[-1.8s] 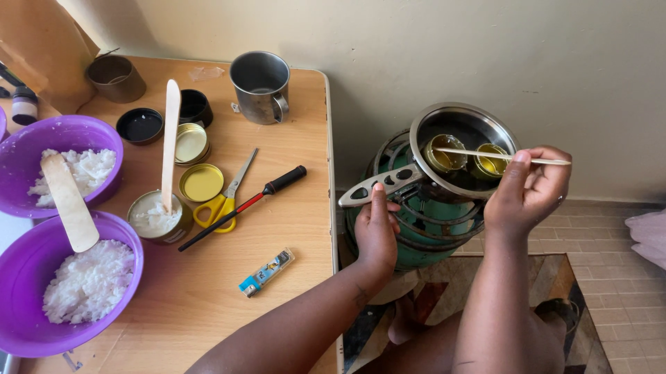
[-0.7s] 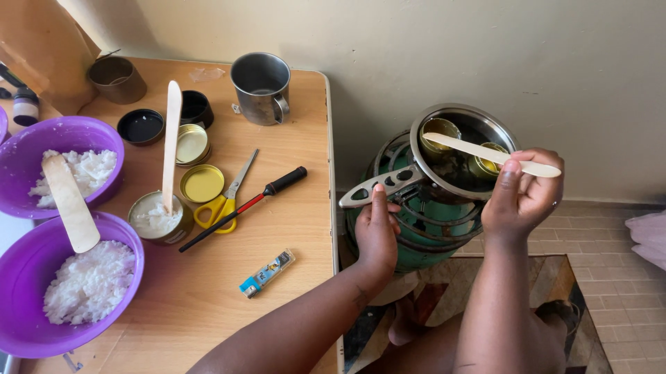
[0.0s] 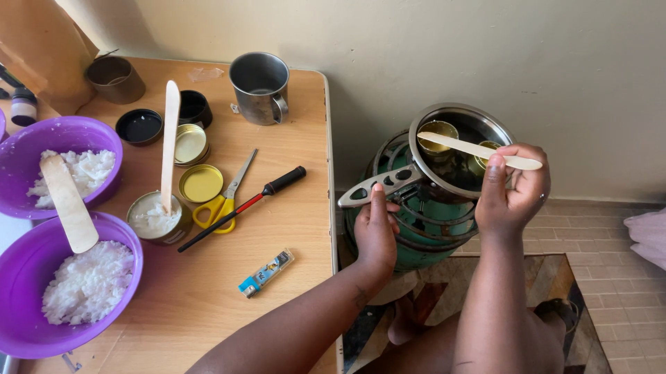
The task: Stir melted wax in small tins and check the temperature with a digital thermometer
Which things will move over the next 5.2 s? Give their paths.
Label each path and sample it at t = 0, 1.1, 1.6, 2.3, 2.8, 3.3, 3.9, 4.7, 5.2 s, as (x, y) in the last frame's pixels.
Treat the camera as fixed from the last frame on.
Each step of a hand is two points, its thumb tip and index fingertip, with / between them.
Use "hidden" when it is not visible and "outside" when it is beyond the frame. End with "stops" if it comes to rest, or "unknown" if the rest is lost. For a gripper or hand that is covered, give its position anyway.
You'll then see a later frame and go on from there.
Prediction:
wooden stirring stick: (480, 151) (488, 149) (503, 145) (500, 152) (554, 175) (529, 162) (525, 154) (522, 159) (518, 157)
gold tin of melted wax: (438, 139) (438, 140) (450, 130) (453, 136) (441, 146) stops
gold tin of melted wax: (486, 156) (486, 156) (486, 156) (486, 156) (479, 172) (475, 168) (480, 146) (477, 134) (477, 134)
right hand: (501, 156)/(501, 156) (509, 153)/(509, 153) (518, 144)/(521, 147) (518, 147)/(517, 153) (589, 177)/(584, 184) (551, 160)/(550, 170) (546, 154)/(549, 159) (555, 160)/(554, 167) (552, 156)/(550, 165)

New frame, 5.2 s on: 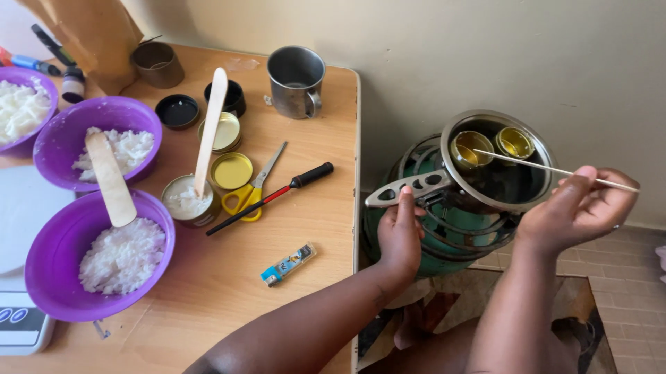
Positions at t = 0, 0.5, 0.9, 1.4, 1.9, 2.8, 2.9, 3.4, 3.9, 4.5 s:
wooden stirring stick: (556, 170) (557, 173) (556, 173) (553, 174) (540, 168) (551, 171) (552, 173) (554, 178) (542, 164) (549, 173)
gold tin of melted wax: (471, 151) (471, 153) (472, 155) (474, 157) (474, 158) (481, 150) (481, 150) (485, 163) (482, 158) (474, 139)
right hand: (593, 172)/(591, 182) (594, 175)/(591, 186) (592, 175)/(591, 185) (593, 174)/(588, 184) (569, 168)/(570, 174) (583, 174)/(581, 182) (585, 176)/(583, 184) (582, 177)/(581, 189) (569, 165)/(570, 172) (582, 180)/(582, 185)

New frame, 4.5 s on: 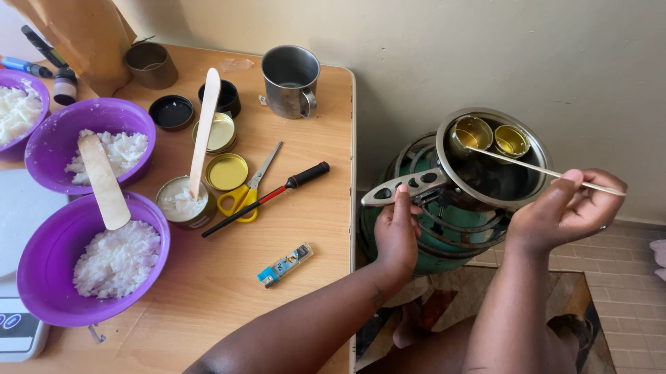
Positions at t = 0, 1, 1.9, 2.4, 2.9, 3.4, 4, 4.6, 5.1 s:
wooden stirring stick: (545, 170) (521, 167) (512, 163) (513, 163) (524, 162) (529, 149) (529, 160) (559, 166) (569, 171)
gold tin of melted wax: (470, 137) (466, 149) (465, 146) (465, 148) (469, 153) (469, 137) (474, 140) (463, 144) (463, 144)
gold tin of melted wax: (511, 142) (511, 142) (511, 142) (511, 142) (511, 142) (511, 142) (511, 142) (511, 142) (517, 156)
right hand: (578, 177)/(578, 182) (551, 171)/(549, 174) (538, 164)/(536, 168) (540, 164)/(537, 167) (550, 164)/(548, 166) (552, 153)/(555, 156) (552, 159)/(554, 163) (594, 174)/(593, 181) (587, 170)/(587, 178)

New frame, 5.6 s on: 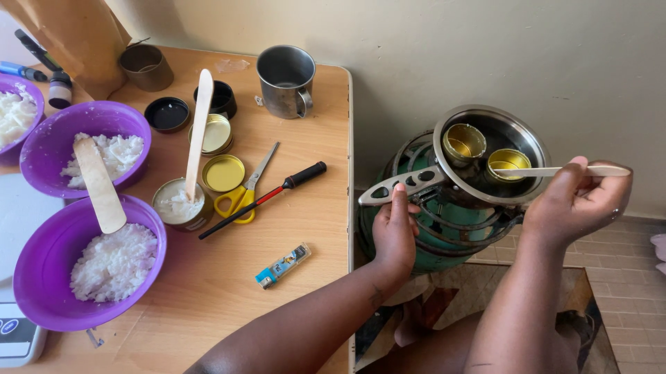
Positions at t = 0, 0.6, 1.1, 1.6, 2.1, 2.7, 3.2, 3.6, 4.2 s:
wooden stirring stick: (562, 171) (576, 181) (456, 184) (409, 196) (434, 207) (428, 202) (423, 204) stops
gold tin of melted wax: (508, 166) (496, 170) (462, 190) stops
digital probe thermometer: (295, 180) (295, 180) (295, 180) (295, 180) (297, 183) (328, 154) (332, 200) (335, 221) (336, 216)
black and red probe cover: (240, 212) (240, 212) (240, 212) (240, 212) (244, 212) (318, 204) (280, 145) (264, 145) (266, 137)
left hand: (398, 189)/(416, 214) (397, 190)/(418, 216) (421, 203)/(462, 212) (430, 194)/(460, 205) (447, 200)/(474, 232) (447, 198)/(467, 233) (434, 188)/(456, 224) stops
right hand: (584, 166)/(582, 177) (618, 179)/(612, 194) (456, 222)/(471, 219) (401, 276)/(427, 255) (264, 213)/(255, 195) (288, 179)/(287, 177) (286, 177)/(285, 198) (271, 172)/(296, 222) (278, 180)/(267, 191)

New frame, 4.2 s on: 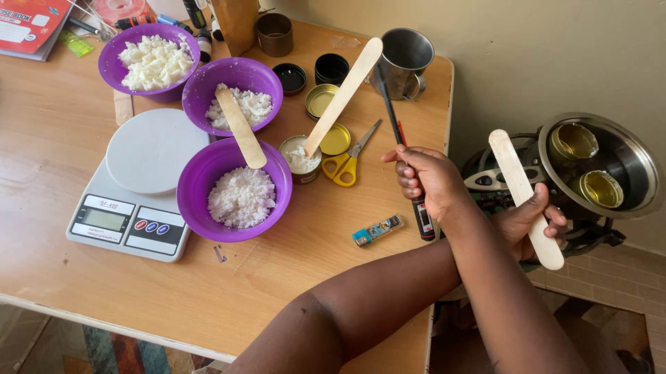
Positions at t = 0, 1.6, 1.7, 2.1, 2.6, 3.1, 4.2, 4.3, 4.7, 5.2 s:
wooden stirring stick: (524, 199) (538, 200) (539, 200) (548, 214) (530, 208) (502, 192) (533, 215) stops
digital probe thermometer: (416, 199) (421, 205) (423, 207) (433, 188) outside (662, 145) (658, 176) stops
black and red probe cover: (390, 109) (371, 127) stops
left hand: (543, 183)/(560, 222) (547, 187)/(560, 219) (540, 192)/(548, 210) (523, 226)/(526, 207) (556, 221)/(542, 256) (520, 205)/(513, 236) (549, 223)/(539, 256) stops
right hand: (398, 150)/(384, 159) (575, 267)/(582, 229) (419, 202)/(399, 181) (442, 176)/(428, 157) outside outside outside outside outside outside

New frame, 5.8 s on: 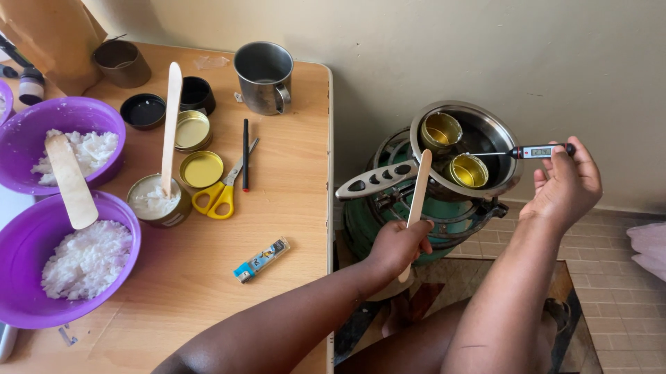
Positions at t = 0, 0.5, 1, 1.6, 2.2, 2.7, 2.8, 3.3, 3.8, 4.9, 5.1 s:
digital probe thermometer: (524, 152) (524, 151) (524, 152) (523, 152) (522, 151) (521, 151) (520, 151) (522, 152) (524, 152) (543, 159) (551, 161)
right hand: (559, 151)/(571, 137) (558, 151)/(570, 137) (560, 151)/(572, 138) (559, 151)/(571, 139) (556, 151)/(569, 138) (554, 150)/(568, 137) (554, 151)/(567, 137) (555, 151)/(569, 138) (558, 151)/(572, 139) (594, 149)/(613, 138) (605, 155)/(624, 142)

